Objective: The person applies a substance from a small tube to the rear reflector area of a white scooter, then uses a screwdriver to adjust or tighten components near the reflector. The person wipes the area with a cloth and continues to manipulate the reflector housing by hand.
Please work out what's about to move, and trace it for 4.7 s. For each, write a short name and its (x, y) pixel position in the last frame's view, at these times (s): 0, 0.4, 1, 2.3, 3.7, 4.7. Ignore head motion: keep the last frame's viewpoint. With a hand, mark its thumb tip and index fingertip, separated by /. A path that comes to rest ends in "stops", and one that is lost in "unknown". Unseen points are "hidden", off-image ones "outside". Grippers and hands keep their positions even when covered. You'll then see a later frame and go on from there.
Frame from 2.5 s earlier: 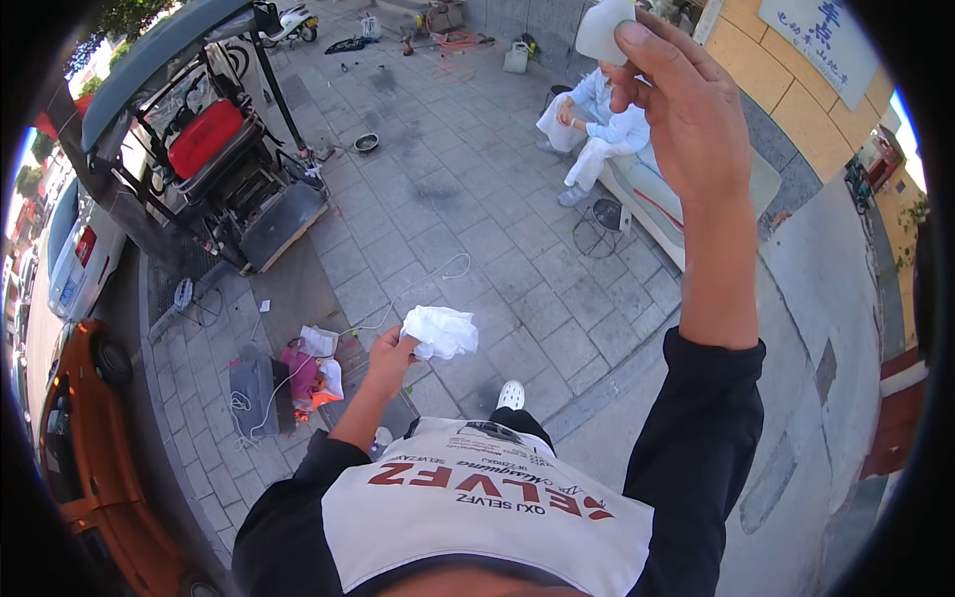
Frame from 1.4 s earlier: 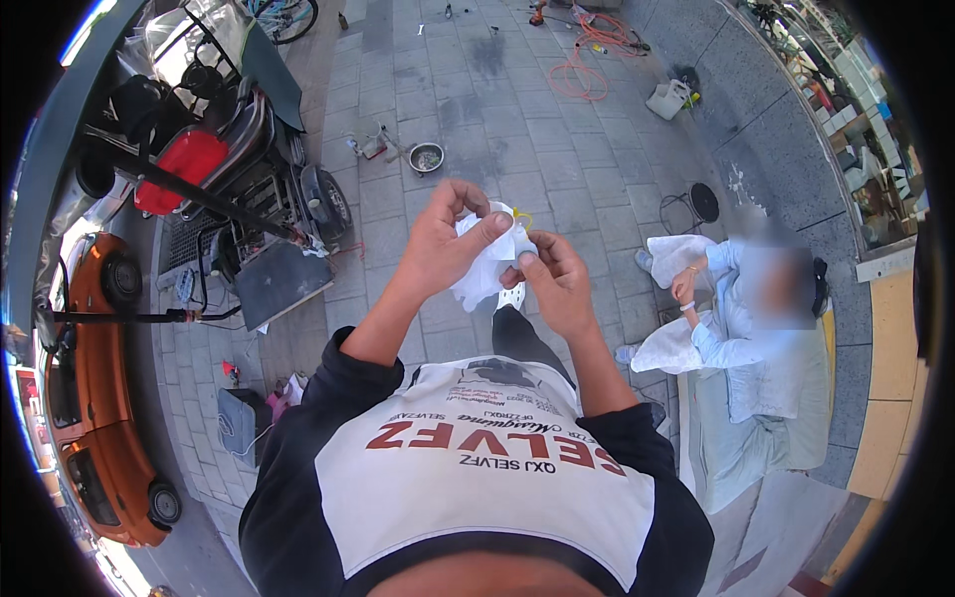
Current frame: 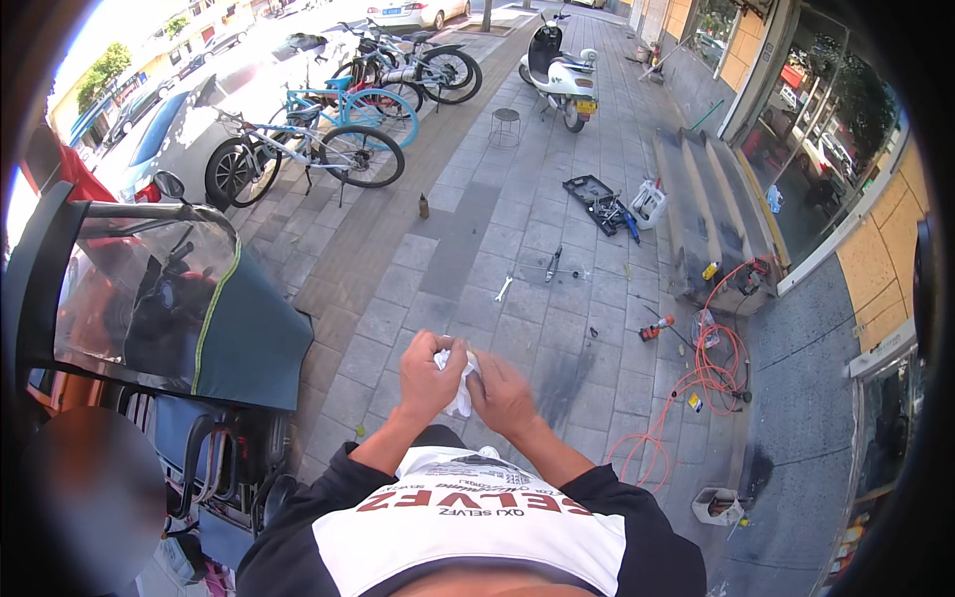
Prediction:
small white glue tube: hidden (498, 217) (509, 104) (553, 45) (579, 96) (583, 107)
crumpled white tissue: (457, 381) (475, 224) (499, 95) (535, 52) (535, 104) hidden
small dark metal piece: hidden hidden hidden (542, 50) (548, 107) hidden
left hand: (463, 346)/(454, 351) (484, 192)/(485, 199) (504, 82)/(502, 87) (541, 50)/(543, 53) (546, 106)/(547, 108) (542, 108)/(544, 110)
right hand: (475, 378)/(474, 354) (504, 215)/(491, 224) (506, 105)/(506, 101) (554, 44)/(552, 45) (579, 96)/(579, 97) (583, 106)/(583, 108)

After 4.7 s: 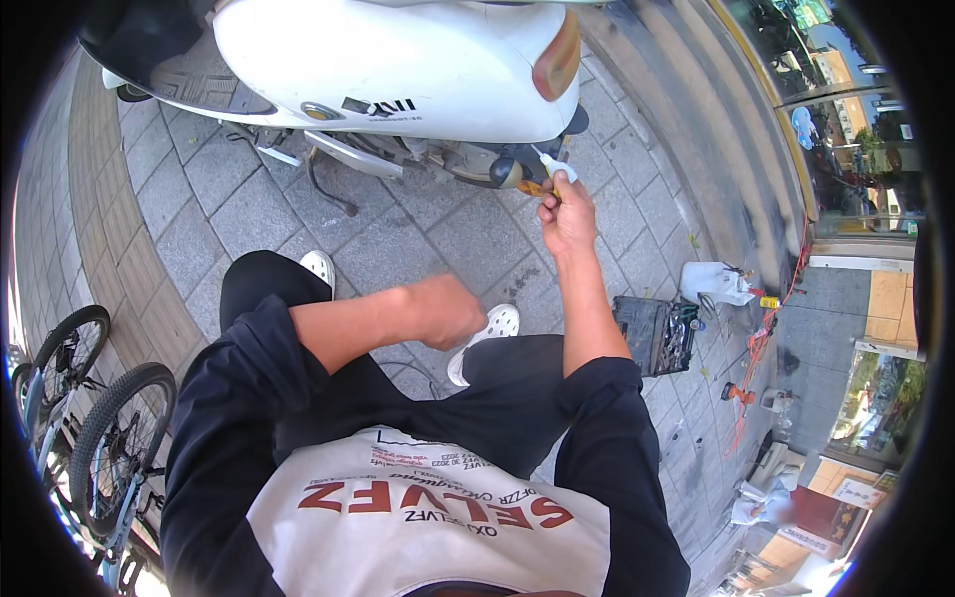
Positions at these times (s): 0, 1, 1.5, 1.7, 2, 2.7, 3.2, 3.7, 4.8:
small white glue tube: (557, 169) (555, 171) (547, 164) (548, 164) (552, 165) (558, 146) (563, 129) (560, 114) (560, 103)
crumpled white tissue: hidden (442, 341) outside (604, 22) (598, 35) hidden hidden hidden hidden
left hand: (460, 340)/(459, 323) (473, 333)/(464, 307) outside outside outside outside outside outside outside
right hand: (560, 171)/(554, 172) (554, 173)/(549, 172) (545, 164)/(540, 162) (546, 166)/(540, 166) (553, 167)/(548, 167) (561, 150)/(556, 151) (565, 131)/(556, 135) (563, 116)/(553, 120) (560, 108)/(553, 109)

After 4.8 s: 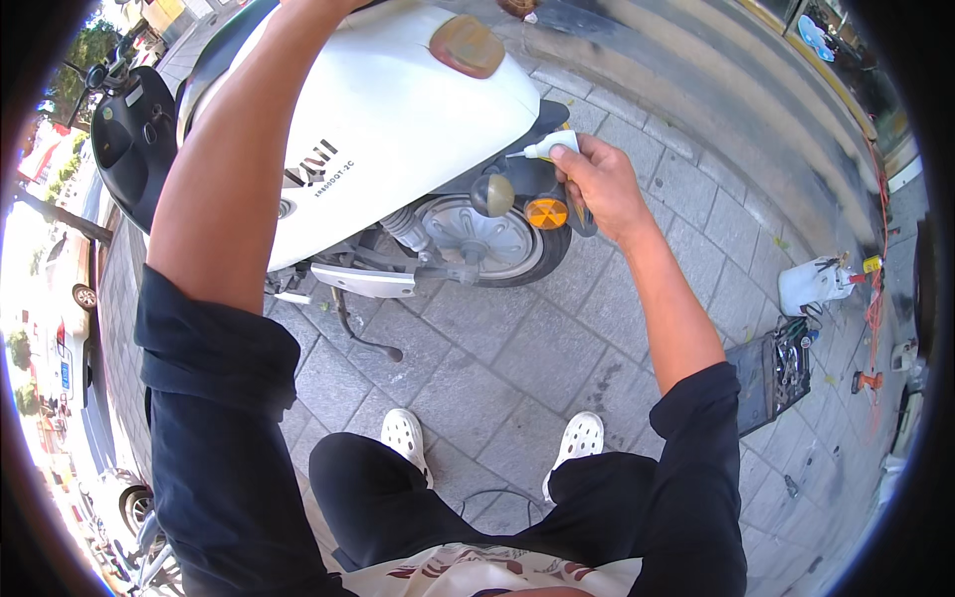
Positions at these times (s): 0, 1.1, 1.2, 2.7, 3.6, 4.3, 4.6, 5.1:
small white glue tube: (554, 145) (552, 144) (552, 144) (544, 142) (544, 141) (591, 141) (646, 151) (666, 149)
right hand: (556, 150)/(551, 157) (549, 151)/(547, 145) (548, 151)/(546, 145) (538, 154)/(539, 145) (537, 153)/(538, 142) (592, 146)/(584, 148) (659, 158)/(642, 157) (673, 156)/(658, 148)

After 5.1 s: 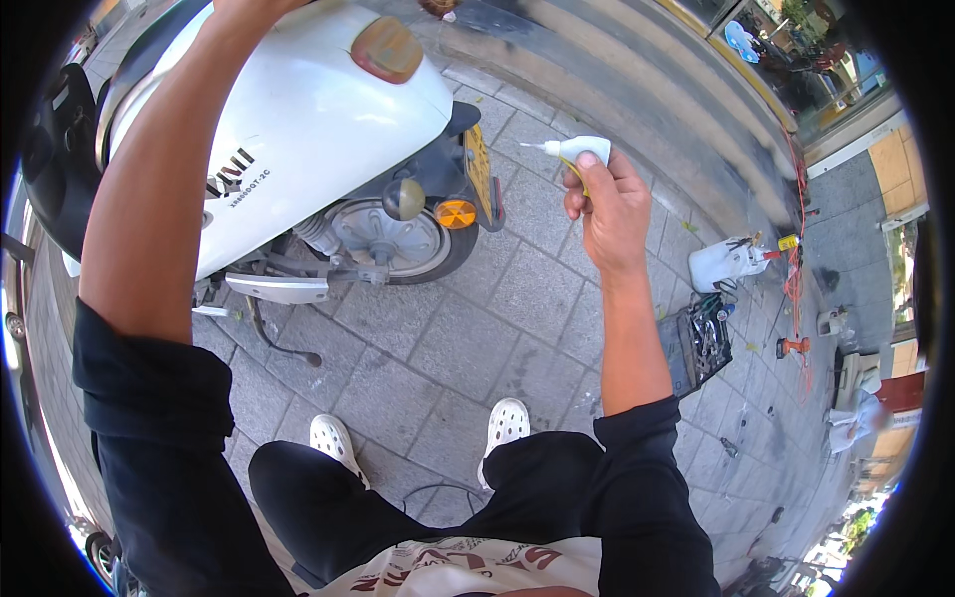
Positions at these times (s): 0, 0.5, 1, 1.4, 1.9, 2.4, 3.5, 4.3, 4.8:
small white glue tube: (579, 149) (591, 152) (589, 156) (599, 186) (643, 176) (801, 317) (716, 403) (769, 373) (730, 347)
crumpled white tissue: hidden hidden hidden outside outside outside (639, 503) (734, 413) (705, 387)
small dark metal piece: hidden hidden hidden hidden hidden hidden hidden (759, 429) (700, 410)
left hand: outside outside outside outside outside outside (706, 450)/(680, 427) (772, 390)/(758, 378) (728, 360)/(726, 349)
right hand: (585, 156)/(571, 148) (596, 154)/(585, 154) (596, 159)/(584, 158) (590, 180)/(576, 185) (657, 185)/(629, 193) (807, 325)/(785, 326) (718, 425)/(699, 404) (765, 434)/(755, 417) (700, 408)/(698, 400)

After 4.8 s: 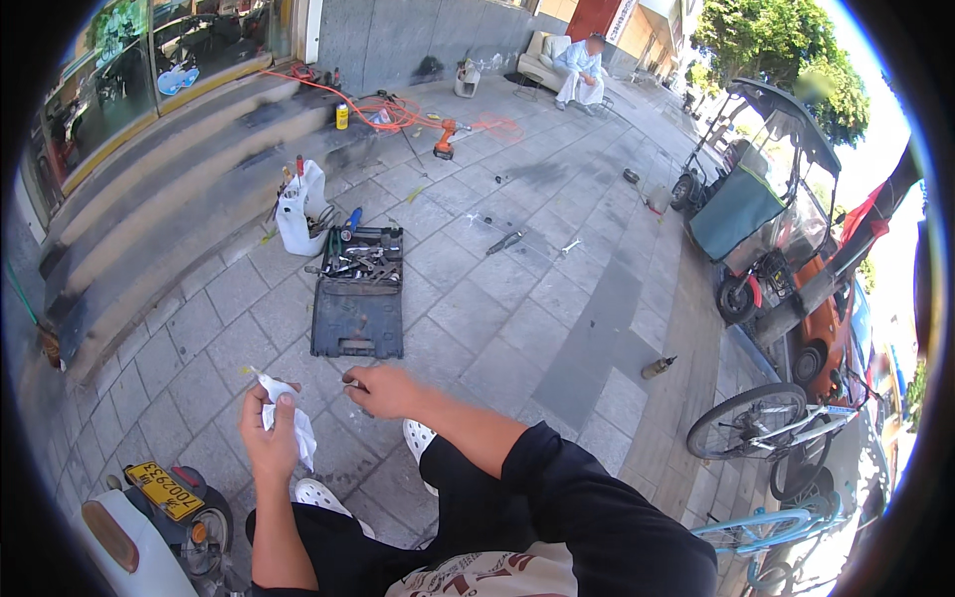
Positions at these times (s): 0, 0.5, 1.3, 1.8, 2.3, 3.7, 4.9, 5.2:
small white glue tube: (276, 388) (289, 377) (276, 376) (222, 402) (192, 388) (219, 411) (207, 395) (205, 388)
crumpled white tissue: (298, 428) (308, 418) (298, 423) (236, 422) (211, 394) (255, 440) (233, 432) (229, 436)
white plastic jug holding tools: (303, 209) (303, 209) (303, 209) (303, 209) (303, 209) (291, 376) (317, 416) (317, 416)
left hand: (284, 397)/(278, 389) (299, 384)/(292, 374) (290, 386)/(278, 371) (231, 402)/(225, 400) (201, 380)/(193, 394) (231, 406)/(231, 400) (213, 394)/(206, 385) (194, 394)/(205, 387)
right hand: (349, 391)/(348, 380) (346, 400)/(348, 391) (364, 390)/(366, 381) (334, 284)/(342, 281) (309, 209)/(316, 213) (314, 377)/(315, 377) (323, 386)/(328, 380) (316, 385)/(325, 380)

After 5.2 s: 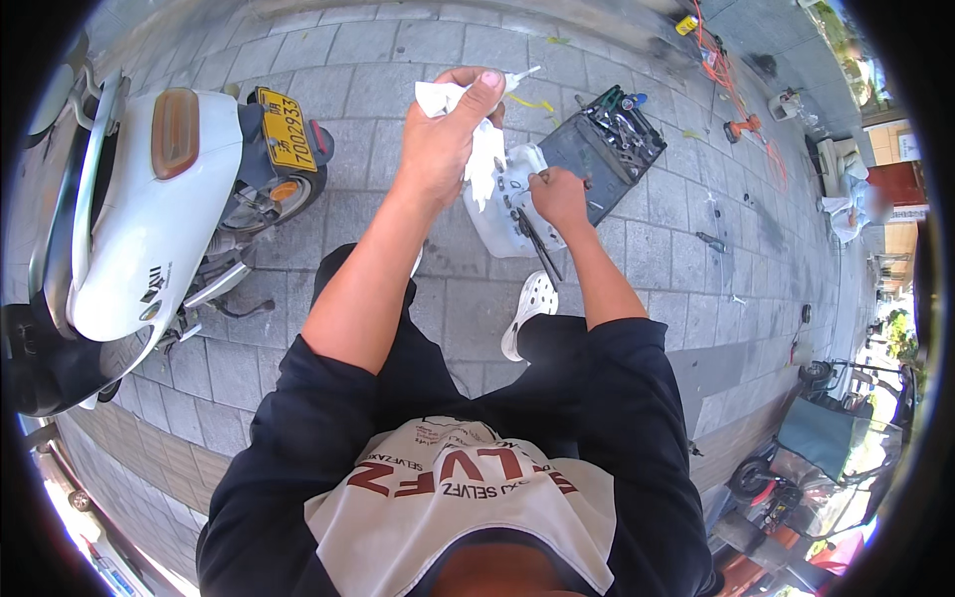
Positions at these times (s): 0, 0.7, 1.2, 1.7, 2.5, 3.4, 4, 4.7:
small white glue tube: (504, 84) (492, 83) (489, 106) (493, 114) (495, 117) (492, 122) (494, 127) (502, 132)
crumpled white tissue: (475, 142) (460, 128) (454, 132) (464, 138) (465, 140) (459, 141) (467, 148) (473, 154)
thin yellow-handled screwdriver: hidden (576, 69) (596, 150) (593, 160) (598, 167) (600, 173) (595, 175) (600, 185)
left hand: (498, 76)/(496, 84) (483, 65)/(485, 77) (486, 87)/(482, 87) (493, 96)/(487, 98) (495, 97)/(489, 99) (495, 105)/(487, 105) (500, 107)/(489, 108) (509, 116)/(498, 116)
right hand: (530, 181)/(539, 184) (586, 74)/(586, 72) (604, 169)/(601, 149) (600, 180)/(598, 166) (601, 183)/(597, 169) (601, 186)/(595, 176) (601, 193)/(594, 177) (605, 207)/(602, 183)

